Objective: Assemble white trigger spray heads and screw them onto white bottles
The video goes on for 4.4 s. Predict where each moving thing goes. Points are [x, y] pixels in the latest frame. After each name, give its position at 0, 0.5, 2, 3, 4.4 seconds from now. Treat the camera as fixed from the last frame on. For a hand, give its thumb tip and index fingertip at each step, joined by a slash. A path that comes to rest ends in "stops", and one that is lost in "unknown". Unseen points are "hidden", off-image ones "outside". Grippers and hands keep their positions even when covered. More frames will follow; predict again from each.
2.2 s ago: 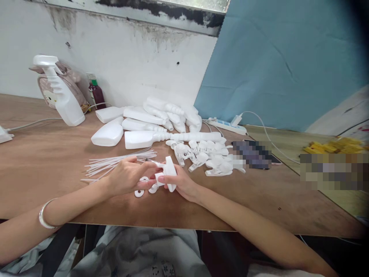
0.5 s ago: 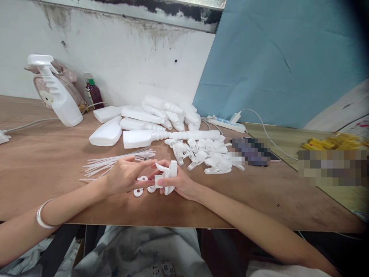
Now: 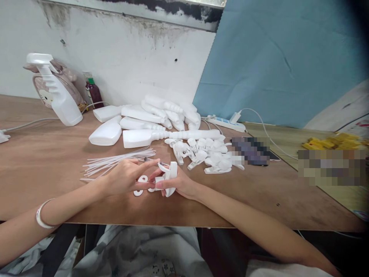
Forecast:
white trigger spray head: [169, 177] [172, 176] [173, 174] [174, 169] [161, 174]
left hand: [154, 181]/[160, 162] [151, 178]/[160, 162] [149, 170]/[146, 171] [147, 165]/[143, 166] [143, 186]/[150, 171]
right hand: [156, 187]/[151, 180] [160, 184]/[159, 178] [160, 180]/[152, 167] [161, 172]/[156, 162] [161, 180]/[162, 171]

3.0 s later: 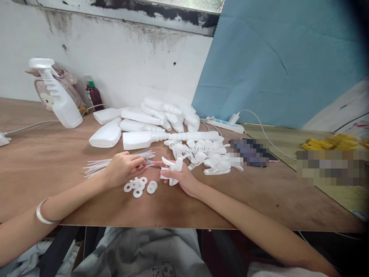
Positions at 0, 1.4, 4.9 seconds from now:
white trigger spray head: [173, 171] [160, 176] [138, 188]
left hand: [146, 167]/[143, 168] [143, 188]/[149, 173] [138, 192]/[137, 184]
right hand: [160, 174]/[155, 164] [160, 181]/[161, 173] [157, 182]/[156, 183]

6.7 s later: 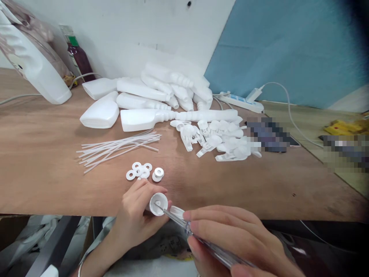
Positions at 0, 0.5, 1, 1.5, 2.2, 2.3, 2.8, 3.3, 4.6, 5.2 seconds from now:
white trigger spray head: [165, 209] [164, 208] [163, 206] [163, 204] [165, 209] [165, 209] [167, 214] [171, 223] [165, 129] [148, 143]
clear-handled screwdriver: [199, 236] [201, 229] [201, 216] [189, 229] [200, 183] [200, 182] [197, 183] [202, 184] [226, 118] [177, 143]
white ring washer: [159, 204] [158, 205] [157, 201] [156, 201] [157, 204] [157, 204] [161, 208] [165, 218] hidden hidden
left hand: [166, 202]/[167, 196] [165, 202]/[166, 199] [163, 200]/[161, 201] [163, 199]/[161, 202] [163, 200]/[161, 201] [163, 200]/[161, 203] [166, 205]/[163, 207] [171, 214]/[165, 216] [169, 129]/[165, 122] [153, 140]/[150, 139]
right hand: [189, 245]/outside [201, 230]/outside [192, 214]/[210, 252] [191, 252]/[188, 269] [195, 186]/[216, 180] [197, 184]/[215, 178] [200, 180]/[217, 176] [204, 182]/[221, 176] [213, 122]/[245, 115] [174, 149]/[181, 151]

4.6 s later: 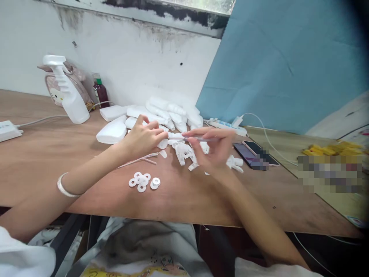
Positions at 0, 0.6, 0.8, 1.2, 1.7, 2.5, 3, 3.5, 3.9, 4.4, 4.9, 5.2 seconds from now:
white trigger spray head: [162, 145] [149, 156] [147, 157] [145, 157] [145, 161] [141, 146] [149, 148] [150, 146] [147, 142] [149, 144] [154, 153] [158, 153]
clear-handled screwdriver: [193, 138] [169, 155] [173, 151] [173, 150] [172, 151] [169, 151] [167, 159] [169, 164] stops
white ring washer: hidden hidden [148, 153] [146, 154] [148, 158] [141, 143] [149, 147] [153, 157] [158, 168] [148, 177] stops
left hand: [165, 145]/[163, 140] [153, 154]/[151, 153] [153, 154]/[150, 155] [153, 156]/[148, 157] [155, 161]/[148, 161] [150, 141]/[146, 145] [155, 151]/[151, 145] [157, 150]/[160, 152] [152, 146]/[155, 147] [152, 144]/[156, 143] [161, 150]/[155, 147] [165, 152]/[160, 149]
right hand: [190, 141]/[204, 138] [168, 159]/[173, 160] [173, 151]/[179, 152] [174, 147]/[182, 148] [171, 147]/[180, 149] [169, 159]/[164, 161] [160, 163]/[158, 159] [165, 157]/[160, 155] [158, 168]/[154, 157] [148, 177]/[150, 175] [154, 171]/[161, 160] [162, 162]/[161, 156]

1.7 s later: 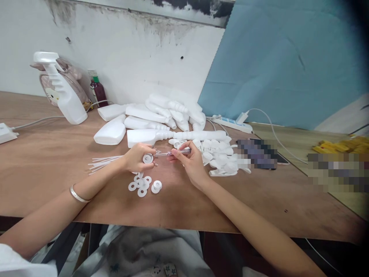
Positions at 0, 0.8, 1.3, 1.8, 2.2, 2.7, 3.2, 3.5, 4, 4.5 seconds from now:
white trigger spray head: [146, 163] [140, 147] [149, 149] [150, 147] [147, 142] [149, 144] [155, 154] [159, 154] [173, 146] [175, 148]
clear-handled screwdriver: [174, 152] [171, 152] [169, 161] [171, 166] stops
white ring washer: [148, 159] [140, 143] [149, 147] [154, 159] [160, 170] [149, 180] stops
left hand: [156, 163]/[148, 163] [151, 142]/[146, 145] [156, 152]/[151, 146] [157, 152]/[161, 153] [152, 147]/[156, 147] [152, 145]/[157, 143] [162, 151]/[156, 148] [167, 153]/[161, 150] [179, 146]/[168, 147] [178, 150]/[170, 144]
right hand: [173, 149]/[183, 150] [171, 160]/[165, 163] [161, 165]/[159, 161] [167, 159]/[161, 156] [159, 171]/[155, 159] [149, 181]/[151, 179] [155, 174]/[162, 162] [164, 165]/[162, 158] [225, 136]/[213, 130] [220, 139]/[213, 130]

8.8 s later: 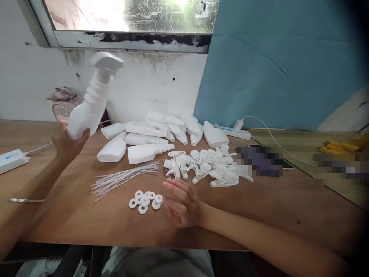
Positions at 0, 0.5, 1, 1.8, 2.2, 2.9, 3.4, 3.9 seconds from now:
white plastic bottle: [88, 111] [130, 152] [138, 164] [134, 157] [134, 158] [131, 162] [134, 158] [132, 156]
white spray head with dip tube: [107, 65] [191, 165] [198, 186] [193, 170] [190, 170] [183, 187] [189, 174] [183, 183]
left hand: [88, 133]/[73, 125] [112, 157]/[107, 147] [123, 170]/[122, 156] [114, 152]/[119, 146] [117, 151]/[123, 151] [114, 146]/[121, 137] [114, 151]/[121, 138] [113, 153]/[117, 149]
right hand: [169, 206]/[163, 203] [177, 189]/[187, 187] unknown

